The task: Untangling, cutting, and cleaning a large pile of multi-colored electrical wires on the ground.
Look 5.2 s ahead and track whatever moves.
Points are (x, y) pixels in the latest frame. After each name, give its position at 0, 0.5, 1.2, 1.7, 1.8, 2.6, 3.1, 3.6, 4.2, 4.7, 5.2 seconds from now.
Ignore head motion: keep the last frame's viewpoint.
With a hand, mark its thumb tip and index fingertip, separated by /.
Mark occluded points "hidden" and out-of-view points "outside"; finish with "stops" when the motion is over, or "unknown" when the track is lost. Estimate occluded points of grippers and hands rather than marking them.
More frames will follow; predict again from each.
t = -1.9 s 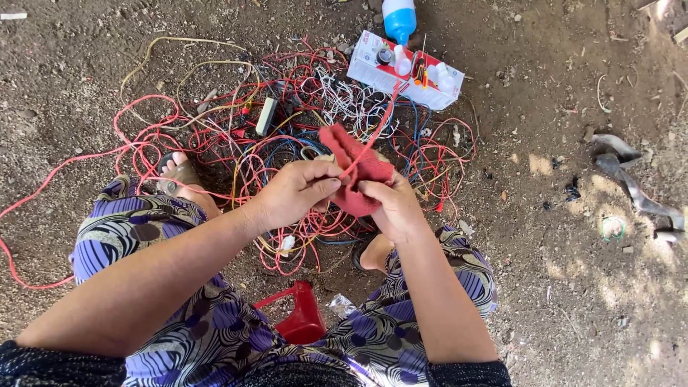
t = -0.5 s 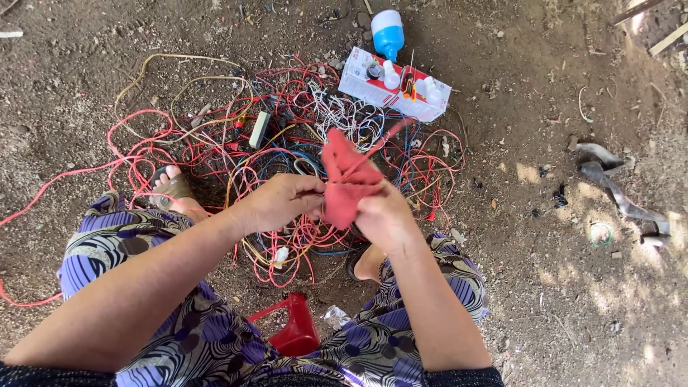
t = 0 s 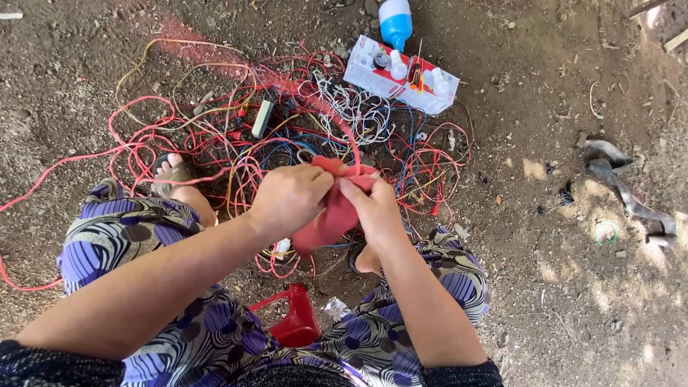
red cleaning cloth: (333, 210) (352, 183) (346, 187) (348, 205) (352, 189) (350, 199) (349, 194) (344, 201) (366, 191) (331, 197) (350, 179)
long red electrical wire: (335, 181) (332, 197) (336, 196) (335, 195) (335, 187) (334, 202) (333, 183) (335, 185) (330, 198) (329, 188) (330, 183)
left hand: (323, 188)/(322, 189) (328, 201)/(334, 197) (332, 197)/(335, 193) (329, 200)/(338, 211) (331, 203)/(337, 207) (326, 205)/(336, 209) (326, 184)/(334, 180) (330, 186)/(328, 191) (323, 208)/(327, 206) (328, 195)/(330, 183) (325, 185)/(332, 192)
right hand: (341, 181)/(340, 179) (369, 177)/(370, 176) (343, 198)/(345, 196) (361, 177)/(364, 177) (360, 179)/(365, 181) (371, 170)/(370, 172) (372, 153)/(360, 162) (355, 178)/(354, 175) (382, 178)/(387, 171) (337, 191)/(337, 181) (356, 182)/(356, 176)

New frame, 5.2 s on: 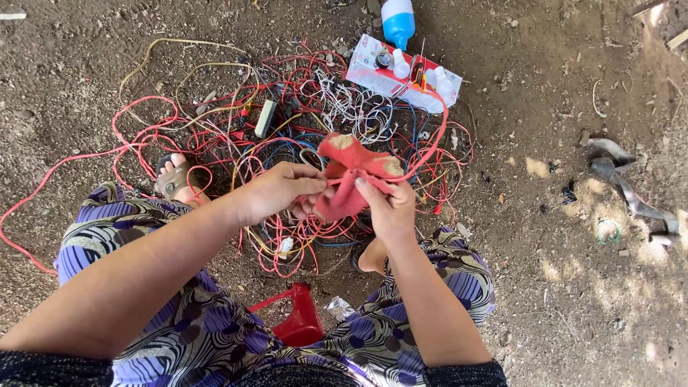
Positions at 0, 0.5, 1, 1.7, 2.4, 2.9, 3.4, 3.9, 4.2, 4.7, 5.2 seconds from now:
red cleaning cloth: (351, 177) (339, 193) (346, 200) (355, 183) (347, 210) (356, 199) (355, 204) (354, 188) (348, 216) (351, 200) (368, 206)
long red electrical wire: (331, 182) (326, 186) (320, 167) (329, 193) (330, 182) (333, 189) (333, 183) (332, 188) (332, 202) (330, 185) (332, 215)
left hand: (327, 183)/(334, 190) (322, 197)/(321, 194) (310, 168)/(314, 169) (321, 191)/(326, 202) (323, 183)/(321, 183) (325, 183)/(325, 202) (328, 186)/(320, 182) (330, 193)/(330, 197) (322, 211)/(330, 213) (324, 198)/(324, 195) (322, 219)/(326, 229)
right hand: (358, 180)/(357, 174) (341, 195)/(342, 184) (360, 182)/(358, 174) (351, 180)/(356, 173) (359, 178)/(365, 175) (345, 188)/(346, 175) (358, 182)/(360, 175) (337, 197)/(340, 189) (346, 196)/(346, 193) (338, 199)/(338, 194) (375, 193)/(381, 185)

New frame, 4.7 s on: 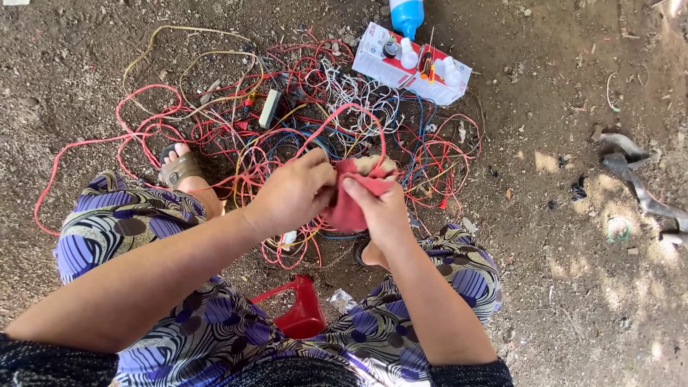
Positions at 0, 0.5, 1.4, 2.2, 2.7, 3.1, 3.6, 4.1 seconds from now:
red cleaning cloth: (356, 193) (373, 200) (471, 176) (482, 192) (486, 191) (517, 183) (397, 213) (388, 206)
long red electrical wire: (335, 178) (337, 209) (307, 164) (236, 84) (221, 146) (227, 58) (358, 197) (360, 238)
left hand: (329, 192)/(329, 188) (327, 213)/(330, 223) (272, 168)/(273, 181) (184, 78)/(183, 64) (117, 121)/(102, 146) unknown
right hand: (343, 193)/(343, 188) (381, 187)/(387, 179) (527, 151)/(536, 142) (563, 167)/(556, 153) (575, 160)/(562, 161) (589, 170)/(580, 164) (417, 190)/(425, 174) (382, 227)/(382, 220)

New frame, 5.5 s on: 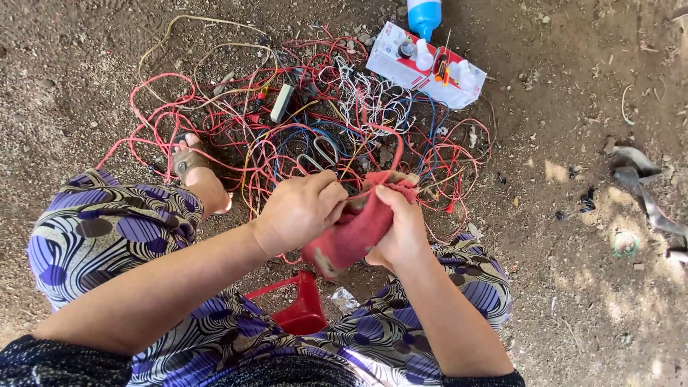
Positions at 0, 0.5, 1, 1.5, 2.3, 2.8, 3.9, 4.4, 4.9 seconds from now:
red cleaning cloth: (357, 224) (386, 204) (337, 252) (358, 200) (420, 188) (503, 194) (348, 211) (363, 221) (365, 240)
long red electrical wire: (353, 199) (348, 209) (345, 199) (346, 215) (338, 182) (305, 128) (330, 199) (341, 209) (348, 211)
left hand: (343, 201)/(334, 202) (342, 214)/(346, 225) (338, 209)/(333, 205) (333, 219)/(339, 222) (310, 177)/(319, 181) (206, 104)/(217, 101) (327, 206)/(328, 204) (329, 208)/(336, 213) (335, 198)/(326, 202)
right hand: (368, 190)/(375, 181) (372, 204)/(376, 190) (352, 205)/(352, 195) (357, 200)/(363, 202) (509, 165)/(496, 161) (582, 185)/(585, 188) (344, 219)/(352, 192) (361, 224)/(361, 216) (368, 223)/(359, 220)

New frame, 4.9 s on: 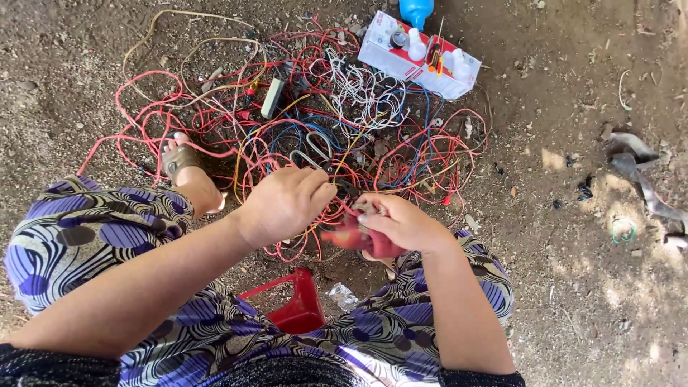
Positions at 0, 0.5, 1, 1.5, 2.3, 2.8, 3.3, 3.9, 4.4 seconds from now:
red cleaning cloth: (360, 233) (390, 192) (346, 216) (389, 244) (399, 221) (335, 240) (406, 214) (341, 202) (309, 233)
long red electrical wire: (342, 204) (339, 191) (329, 209) (345, 230) (329, 196) (322, 215) (302, 175) (253, 196) (234, 241)
left hand: (328, 192)/(319, 196) (319, 193)/(318, 192) (320, 210)/(326, 219) (327, 229)/(322, 244) (299, 186)/(300, 191) (315, 214)/(309, 215) (229, 171)/(228, 171) (362, 192)/(347, 190) (312, 246)/(324, 237)
right hand: (363, 216)/(353, 213) (381, 187)/(373, 167) (344, 213)/(334, 210) (379, 225)/(362, 227) (386, 213)/(375, 200) (339, 233)/(337, 224) (418, 195)/(411, 199) (394, 172)/(375, 172) (315, 242)/(320, 193)

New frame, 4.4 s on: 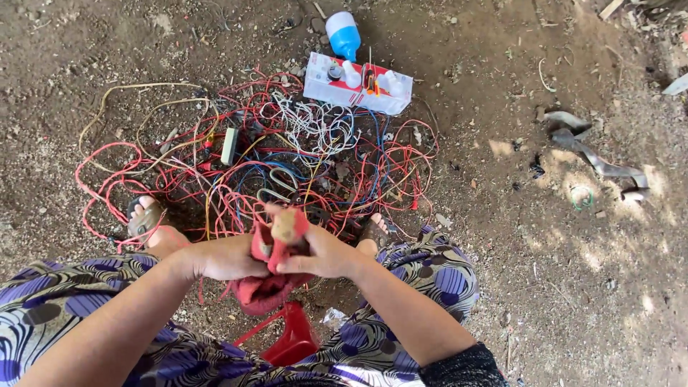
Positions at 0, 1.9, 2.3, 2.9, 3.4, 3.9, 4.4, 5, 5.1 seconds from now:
red cleaning cloth: (274, 261) (322, 59) (327, 63) stops
long red electrical wire: (201, 284) hidden (180, 213) (246, 214) (239, 194) (227, 176) (309, 165) (332, 170) (359, 169)
right hand: (273, 266)/(269, 221) (330, 76)/(323, 65) (215, 207)/(187, 198) (288, 200)/(300, 206) (406, 178)/(423, 186) (492, 159)/(491, 173) (483, 172)/(481, 167) (362, 187)/(351, 173) (403, 178)/(399, 166)

